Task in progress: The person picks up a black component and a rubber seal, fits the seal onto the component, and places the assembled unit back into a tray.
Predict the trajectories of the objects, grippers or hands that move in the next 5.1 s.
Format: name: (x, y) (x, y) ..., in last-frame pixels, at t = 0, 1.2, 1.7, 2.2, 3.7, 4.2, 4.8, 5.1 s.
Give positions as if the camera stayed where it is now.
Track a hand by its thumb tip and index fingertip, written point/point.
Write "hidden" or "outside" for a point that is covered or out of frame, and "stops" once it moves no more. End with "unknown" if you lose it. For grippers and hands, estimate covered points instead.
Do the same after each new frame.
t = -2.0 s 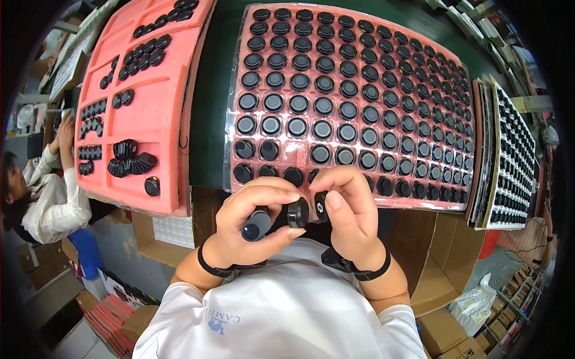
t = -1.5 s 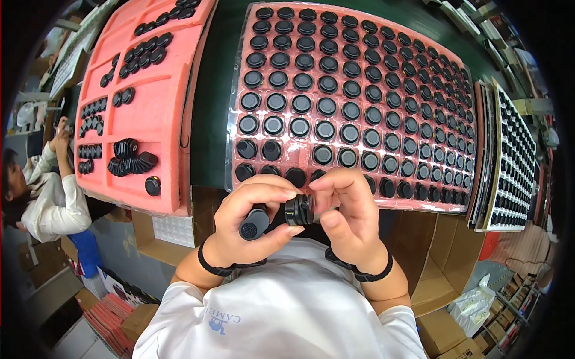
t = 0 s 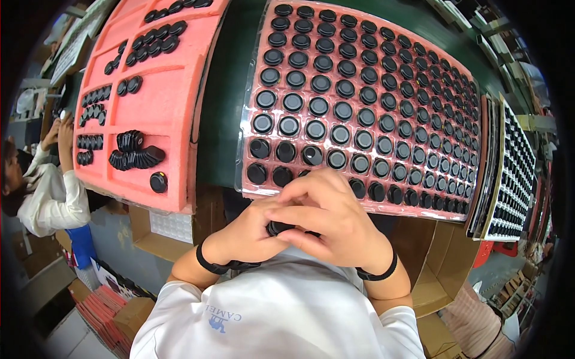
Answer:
gray cylindrical tool: (277, 228) (265, 218) (271, 226) (269, 229) (269, 225) (273, 213) (281, 217) (291, 228)
round black component: (336, 160) (308, 213) (317, 214) (312, 219) (315, 213) (346, 170) (338, 158) (341, 161)
left hand: (299, 232)/(302, 221) (304, 230)/(305, 198) (306, 227)/(311, 195) (308, 239)/(308, 201) (305, 229)/(309, 192) (305, 216)/(311, 182) (303, 216)/(319, 188) (309, 225)/(322, 176)
right hand: (292, 227)/(282, 205) (335, 206)/(319, 193) (337, 214)/(336, 186) (328, 211)/(325, 183) (318, 227)/(326, 194) (346, 184)/(354, 165) (341, 172)/(346, 153) (310, 231)/(304, 211)

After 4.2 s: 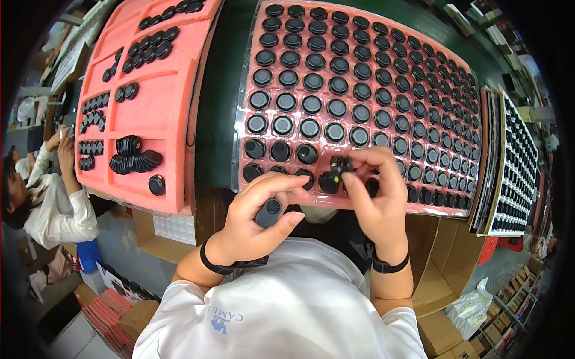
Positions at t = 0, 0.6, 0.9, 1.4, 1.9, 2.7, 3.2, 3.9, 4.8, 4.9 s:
gray cylindrical tool: (268, 213) (276, 216) (286, 228) (283, 221) (282, 231) (270, 211) (279, 231) (274, 232) (275, 218) (274, 218)
round black component: (340, 167) (332, 156) stops
round black component: (357, 161) (357, 161) (357, 161) (357, 160) (319, 217) (308, 207) (318, 217) (316, 219) (329, 196) (346, 175)
left hand: (300, 215)/(304, 181) (299, 215)/(313, 186) (306, 224)/(316, 174) (304, 223)/(321, 187) (313, 225)/(317, 193) (303, 225)/(309, 190) (310, 232)/(312, 196) (307, 235)/(311, 201) (311, 227)/(308, 185) (309, 226)/(308, 186)
right hand: (341, 182)/(349, 162) (336, 169)/(341, 150) (305, 230)/(298, 210) (365, 174)/(365, 155) (325, 219)/(327, 194) (372, 191)/(339, 185) (325, 214)/(321, 193) (333, 214)/(331, 186) (329, 213)/(338, 184) (344, 193)/(355, 169)

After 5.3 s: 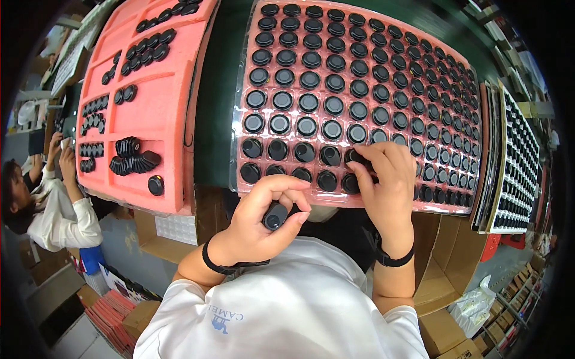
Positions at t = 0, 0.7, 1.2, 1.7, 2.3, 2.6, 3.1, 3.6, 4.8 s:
gray cylindrical tool: (275, 216) (297, 228) (287, 225) (293, 230) (280, 219) (280, 218) (284, 224) (286, 228) (294, 215)
round black component: (376, 162) (376, 162) (379, 162) (335, 215) (322, 213) (320, 212) (325, 218) (331, 222) (382, 162)
left hand: (302, 216)/(304, 183) (312, 228)/(322, 181) (309, 224)/(323, 198) (321, 223)/(334, 198) (315, 232)/(315, 197) (315, 228)/(315, 192) (318, 237)/(322, 201) (320, 238)/(324, 204) (306, 238)/(320, 179)
right hand: (359, 165)/(364, 149) (316, 231)/(311, 214) (390, 173)/(388, 154) (339, 221)/(339, 199) (352, 209)/(334, 192) (374, 205)/(354, 182) (343, 215)/(333, 195) (346, 209)/(334, 190) (386, 170)/(390, 155)

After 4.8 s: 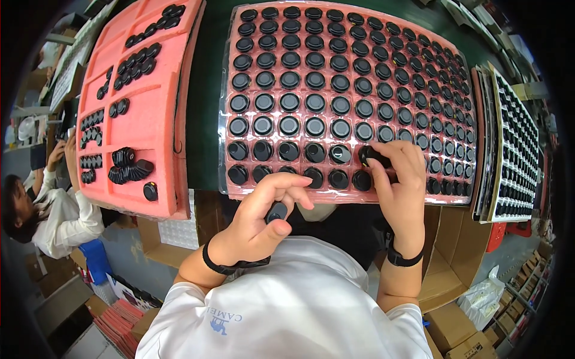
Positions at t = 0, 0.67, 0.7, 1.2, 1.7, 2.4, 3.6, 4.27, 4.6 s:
gray cylindrical tool: (277, 213) (292, 226) (294, 228) (294, 221) (289, 222) (276, 215) (278, 229) (278, 224) (281, 218)
round black component: (386, 158) (386, 158) (386, 158) (386, 158) (338, 211) (313, 208) (319, 220) (320, 215) (338, 205)
left hand: (287, 234)/(305, 177) (283, 229)/(311, 168) (283, 230)/(312, 168) (280, 228)/(314, 181) (321, 225)/(322, 189) (309, 225)/(310, 189) (312, 234)/(315, 202) (310, 233)/(311, 194) (313, 233)/(312, 186)
right hand: (374, 164)/(378, 148) (304, 232)/(298, 220) (307, 232)/(301, 218) (396, 168)/(398, 150) (344, 211)/(344, 194) (361, 188)/(331, 183) (342, 212)/(336, 185) (320, 235)/(327, 195) (340, 215)/(344, 190)

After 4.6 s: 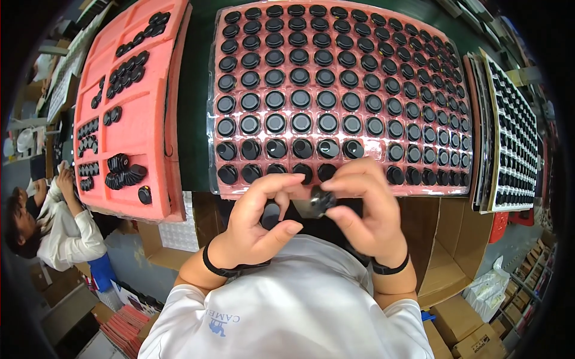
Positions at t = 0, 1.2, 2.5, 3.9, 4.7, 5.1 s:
gray cylindrical tool: (270, 215) (289, 224) (277, 215) (276, 222) (277, 220) (279, 211)
round black component: (323, 200) (377, 151) stops
round black component: (394, 152) (394, 152) (309, 217) (309, 216) (313, 215) (341, 194)
left hand: (302, 229)/(299, 182) (267, 225)/(298, 155) (304, 229)/(315, 199) (314, 233)/(309, 199) (311, 236)/(305, 198) (301, 232)/(305, 183)
right hand: (329, 210)/(332, 184) (303, 230)/(294, 211) (330, 235)/(331, 207) (341, 206)/(330, 185) (314, 234)/(321, 196) (345, 205)/(351, 181)

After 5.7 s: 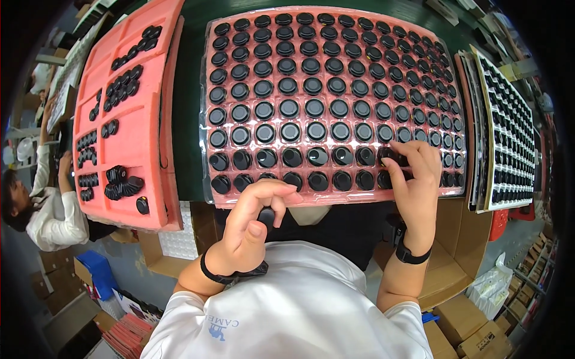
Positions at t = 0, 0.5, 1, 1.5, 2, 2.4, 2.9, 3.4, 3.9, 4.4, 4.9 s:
gray cylindrical tool: (266, 219) (279, 233) (289, 234) (267, 225) (266, 225) (267, 224) (275, 230) (271, 227) (275, 233) stops
round black component: (405, 157) (405, 157) (405, 157) (406, 157) (407, 157) (412, 155) (311, 228) (303, 220) (308, 228) stops
left hand: (256, 230)/(287, 182) (248, 231)/(298, 169) (266, 234)/(307, 174) (232, 227)/(286, 175) (226, 226)/(283, 178) (239, 225)/(285, 182) (303, 242)/(313, 211) (306, 238)/(302, 201) (312, 244)/(308, 207) stops
right hand: (391, 162)/(397, 147) (297, 234)/(286, 222) (298, 243)/(290, 228) (390, 183)/(399, 169) (406, 173)/(416, 159) (414, 164)/(418, 151) (323, 238)/(322, 224) (353, 218)/(334, 191) (334, 223)/(321, 203) (324, 226)/(317, 205) (327, 226)/(328, 195)

